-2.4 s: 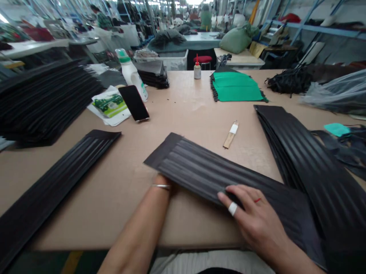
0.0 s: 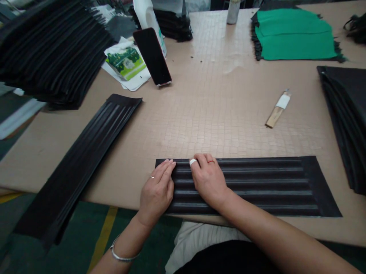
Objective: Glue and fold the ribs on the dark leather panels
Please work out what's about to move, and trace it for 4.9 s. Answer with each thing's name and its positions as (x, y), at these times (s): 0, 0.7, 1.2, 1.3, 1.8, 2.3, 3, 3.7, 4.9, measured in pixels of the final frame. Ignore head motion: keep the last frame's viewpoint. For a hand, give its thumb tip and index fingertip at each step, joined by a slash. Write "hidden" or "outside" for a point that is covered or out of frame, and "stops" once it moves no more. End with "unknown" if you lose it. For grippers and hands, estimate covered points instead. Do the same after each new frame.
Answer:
dark ribbed leather panel: (243, 186) (238, 184) (240, 161) (210, 117) (240, 180) (243, 178) (239, 180) (231, 177) (235, 174)
left hand: (169, 178)/(177, 163) (220, 160)/(219, 157) (242, 149)/(231, 152) (199, 106)/(194, 102) (244, 213)/(248, 221) (215, 158)/(221, 151) (175, 156)/(182, 148) (174, 155)/(181, 146) (173, 147)/(170, 135)
right hand: (193, 167)/(191, 166) (313, 164)/(312, 160) (360, 166)/(342, 160) unknown

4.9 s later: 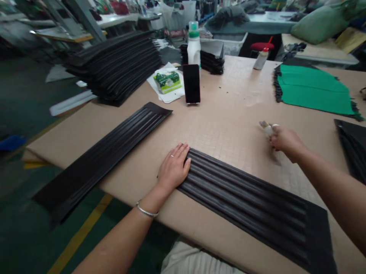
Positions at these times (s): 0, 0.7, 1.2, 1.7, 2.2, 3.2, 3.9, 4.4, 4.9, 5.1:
dark ribbed leather panel: (243, 203) (237, 201) (236, 196) (241, 200) (240, 200) (242, 198) (236, 200) (238, 195) (241, 193) (242, 199)
wooden-handled creasing tool with white tape: hidden (209, 154) (249, 172) (305, 198) (208, 164) (291, 199) (203, 157) (217, 170) (232, 186) (197, 169)
left hand: (189, 159)/(189, 148) (190, 159)/(190, 148) (191, 159)/(191, 147) (190, 159)/(192, 147) (190, 160)/(191, 147) (186, 155)/(190, 145) (187, 155)/(191, 144) (187, 153)/(191, 144) (183, 153)/(191, 145) (183, 154)/(191, 145)

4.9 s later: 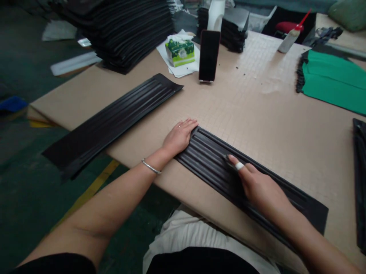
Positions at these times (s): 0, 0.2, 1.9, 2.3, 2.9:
wooden-handled creasing tool with white tape: (237, 167) (205, 148) (201, 140) (213, 153) (240, 181)
right hand: (246, 177)/(231, 158) (207, 150)/(195, 137) (200, 147)/(204, 140) unknown

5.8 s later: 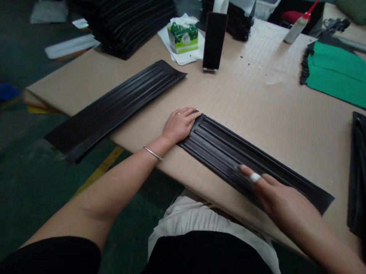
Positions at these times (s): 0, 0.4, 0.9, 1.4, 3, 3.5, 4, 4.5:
dark ribbed leather panel: (245, 164) (245, 164) (245, 165) (251, 169) (234, 163) (236, 166) (236, 165) (251, 169)
wooden-handled creasing tool with white tape: (250, 178) (215, 153) (287, 213) hidden (356, 254) (309, 180) (307, 166) (322, 150)
left hand: (195, 121)/(201, 114) (195, 121)/(203, 115) (195, 120)/(201, 115) (194, 121)/(200, 115) (193, 126)/(195, 118) (201, 146)/(204, 131) (201, 147)/(209, 131) (231, 147)/(229, 132)
right hand: (261, 188)/(244, 168) (206, 151)/(194, 140) (309, 229)/(267, 192) unknown

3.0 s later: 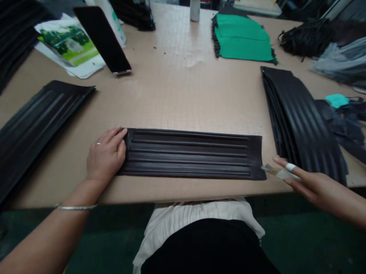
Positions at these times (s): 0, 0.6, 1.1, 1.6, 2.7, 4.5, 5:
dark ribbed leather panel: (189, 154) (187, 157) (185, 157) (198, 153) (187, 151) (120, 139) outside
wooden-handled creasing tool with white tape: (284, 175) (247, 138) (244, 128) (249, 109) (251, 118) hidden hidden
left hand: (125, 142)/(127, 132) (142, 157)/(141, 140) (144, 159)/(143, 139) (171, 143)/(167, 130) (202, 169)/(203, 174) (87, 137)/(70, 138) outside
right hand: (283, 176)/(277, 166) (246, 139)/(250, 144) (243, 127)/(247, 132) (248, 108)/(251, 112) (254, 104)/(252, 112) unknown

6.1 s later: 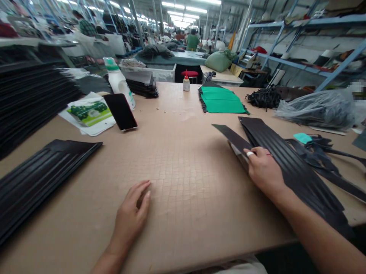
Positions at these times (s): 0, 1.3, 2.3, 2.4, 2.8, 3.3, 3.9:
dark ribbed leather panel: (252, 156) (188, 226) (180, 231) (181, 230) (191, 224) (162, 157) (212, 213)
left hand: (147, 193)/(148, 185) (144, 225)/(150, 210) (120, 237)/(126, 217) (120, 237)/(126, 217) (182, 202)/(177, 197) (151, 160)/(149, 160) (204, 244)/(210, 246)
right hand: (247, 162)/(242, 155) (227, 189)/(225, 186) (197, 198)/(194, 197) (220, 191)/(217, 188) (235, 188)/(233, 180) (259, 183)/(258, 170) (208, 203)/(203, 193)

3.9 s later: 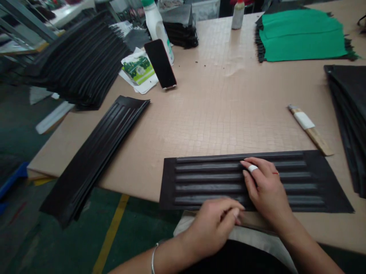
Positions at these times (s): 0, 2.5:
dark ribbed leather panel: (249, 183) (226, 173)
wooden-handled creasing tool with white tape: (309, 129) (273, 123)
left hand: (237, 206)/(242, 210) (166, 149)/(165, 136)
right hand: (246, 173)/(242, 162) (267, 126)/(266, 113)

